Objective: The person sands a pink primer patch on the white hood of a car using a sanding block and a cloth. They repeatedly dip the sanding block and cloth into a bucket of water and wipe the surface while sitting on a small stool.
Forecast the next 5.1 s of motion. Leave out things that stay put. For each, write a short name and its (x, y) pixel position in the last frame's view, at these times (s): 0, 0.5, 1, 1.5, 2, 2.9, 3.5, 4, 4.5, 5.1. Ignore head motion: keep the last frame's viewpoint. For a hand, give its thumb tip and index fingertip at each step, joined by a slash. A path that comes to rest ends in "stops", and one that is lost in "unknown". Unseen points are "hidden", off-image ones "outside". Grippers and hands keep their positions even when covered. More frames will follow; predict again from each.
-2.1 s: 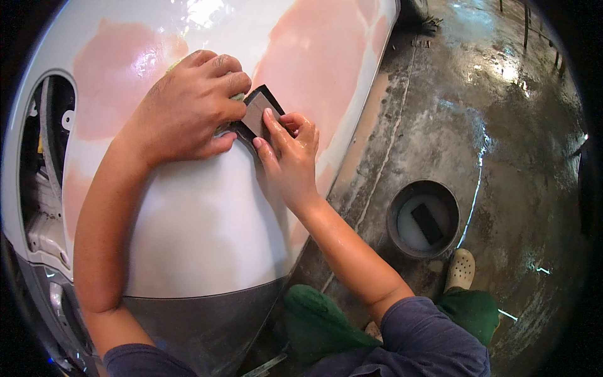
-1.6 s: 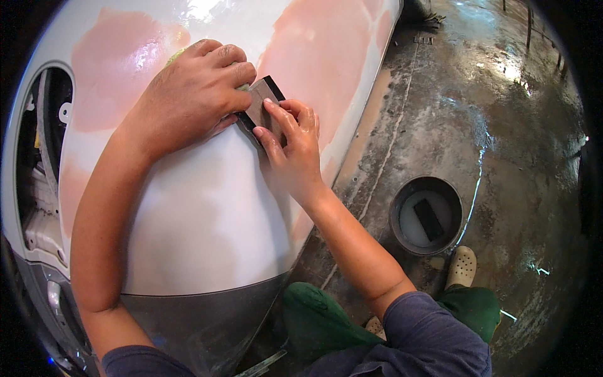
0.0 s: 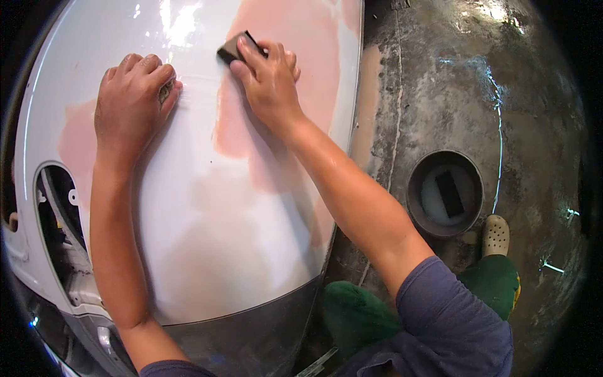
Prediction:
black sanding block wrapped in sandpaper: (241, 51) (232, 85) (254, 73) (245, 117) (240, 145) (261, 69) (240, 152) (248, 119) (252, 71) (227, 153)
light green cloth: (166, 90) (167, 105) (172, 99) (118, 103) (117, 104) (157, 93) (183, 88) (191, 92) (187, 104) (185, 103)
left hand: (164, 89)/(163, 78) (166, 97)/(166, 88) (168, 94)/(169, 84) (176, 101)/(179, 96) (182, 100)/(183, 98) (181, 96)/(183, 94) (175, 93)/(181, 66) (183, 94)/(183, 91) (184, 93)/(189, 84) (182, 98)/(186, 87)
right hand: (237, 92)/(239, 67) (235, 108)/(233, 80) (243, 107)/(252, 73) (245, 132)/(253, 100) (241, 163)/(243, 128) (253, 106)/(260, 72) (242, 161)/(246, 127) (249, 144)/(252, 110) (245, 105)/(250, 72) (233, 164)/(229, 130)

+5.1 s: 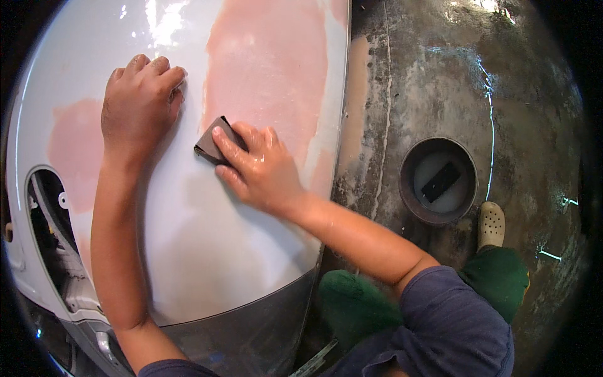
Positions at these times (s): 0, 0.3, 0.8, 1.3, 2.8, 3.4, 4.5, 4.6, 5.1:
black sanding block wrapped in sandpaper: (220, 142) (219, 97) (218, 145) (233, 74) (253, 128) (253, 123) (248, 82) (256, 155) (256, 169)
light green cloth: (175, 92) (175, 93) (178, 89) (176, 92) (190, 77) (150, 95) (137, 85) stops
left hand: (173, 88)/(177, 77) (170, 89)/(175, 75) (172, 88)/(177, 75) (174, 84)/(179, 74) (186, 78)/(187, 63) (150, 110)/(153, 90) (144, 72)/(137, 69) (143, 72)/(142, 66) (139, 74)/(139, 65)
right hand: (226, 154)/(221, 119) (223, 125)/(222, 88) (224, 161)/(217, 123) (233, 107)/(238, 73) (246, 145)/(258, 112) (248, 145)/(258, 114) (243, 110)/(256, 79) (248, 169)/(257, 135) (251, 174)/(258, 140)

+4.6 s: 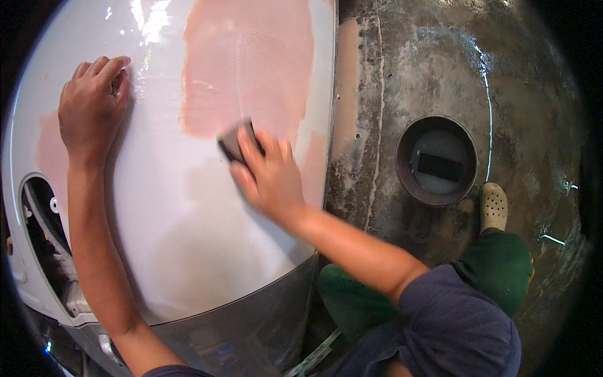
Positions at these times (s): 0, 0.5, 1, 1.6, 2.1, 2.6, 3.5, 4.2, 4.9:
black sanding block wrapped in sandpaper: (239, 142) (240, 157) (237, 127) (229, 48) (229, 49) (232, 82) (435, 74) (444, 89) (442, 86)
light green cloth: (117, 85) (115, 84) (116, 80) (116, 78) (116, 79) (116, 83) (328, 77) (279, 80) (196, 97)
left hand: (119, 72)/(118, 66) (115, 74)/(115, 66) (117, 71)/(117, 65) (119, 70)/(117, 64) (119, 73)/(116, 65) (122, 72)/(119, 63) (335, 91)/(335, 70) (453, 198)/(450, 184) (208, 114)/(210, 73)
right hand: (232, 158)/(239, 122) (235, 163)/(239, 127) (233, 142)/(238, 106) (226, 79)/(236, 48) (226, 81)/(237, 51) (232, 111)/(241, 76) (438, 67)/(443, 64) (444, 82)/(453, 76) (443, 79)/(454, 77)

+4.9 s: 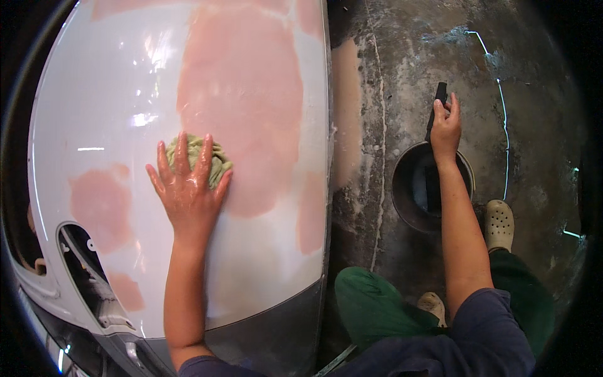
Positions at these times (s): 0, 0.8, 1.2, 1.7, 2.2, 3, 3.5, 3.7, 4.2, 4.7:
light green cloth: (199, 158) (285, 180) (356, 191) (430, 202) stops
left hand: (212, 170)/(207, 137) (309, 187)/(314, 176) (440, 196)/(436, 185) (289, 110)/(270, 75) (286, 175)/(265, 136) (280, 201)/(261, 163) (280, 129)/(257, 94) (282, 162)/(258, 126) (282, 213)/(261, 177) (284, 249)/(263, 216)

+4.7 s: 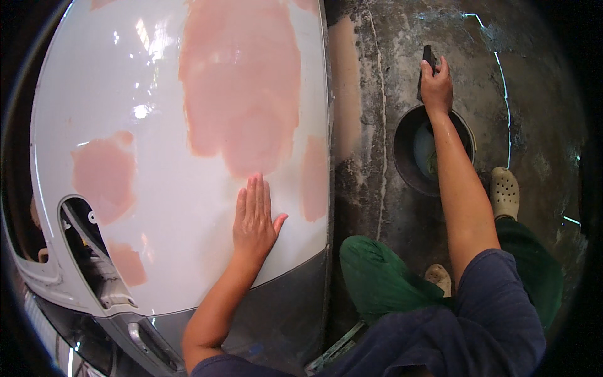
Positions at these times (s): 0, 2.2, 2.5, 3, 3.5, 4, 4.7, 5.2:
black sanding block wrapped in sandpaper: (427, 69) (431, 60) (280, 84) (279, 76) (245, 98) (252, 137) (243, 133) (251, 139)
light green cloth: (432, 162) (416, 169) (161, 106) (247, 176) (146, 134) (151, 129) (140, 141) (140, 139)
left hand: (286, 216)/(264, 181) (431, 176)/(433, 154) (198, 116)/(194, 89) (268, 183)/(269, 175) (150, 147)/(140, 120) (154, 135)/(151, 115) (158, 143)/(156, 119) (175, 137)/(167, 137)
right hand: (423, 60)/(442, 57) (432, 50)/(435, 47) (285, 90)/(299, 68) (278, 88)/(288, 62) (238, 118)/(250, 85) (248, 149)/(253, 118) (239, 139)/(243, 108) (249, 144)/(253, 114)

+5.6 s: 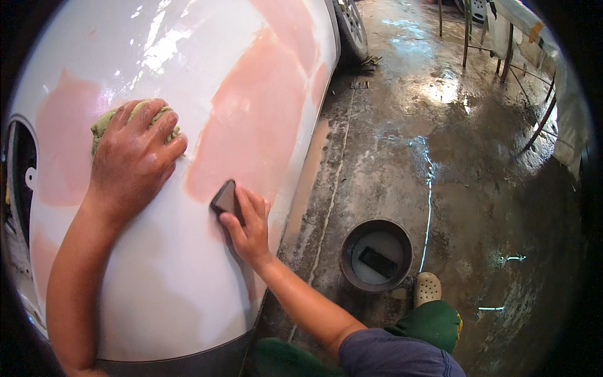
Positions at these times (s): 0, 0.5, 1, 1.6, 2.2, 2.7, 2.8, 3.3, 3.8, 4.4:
black sanding block wrapped in sandpaper: (227, 201) (230, 162) (242, 127) (222, 203) (233, 159) (246, 150) (239, 170) (239, 211) (228, 211) (221, 183)
light green cloth: (132, 126) (129, 122) (143, 123) (146, 125) (146, 119) (147, 120) stops
right hand: (223, 202)/(239, 174) (228, 180)/(244, 153) (230, 150)/(250, 125) (216, 211)/(232, 179) (225, 180)/(244, 152) (236, 170)/(253, 145) (234, 187)/(250, 161) (233, 217)/(248, 191) (218, 217)/(238, 185) (209, 197)/(233, 163)

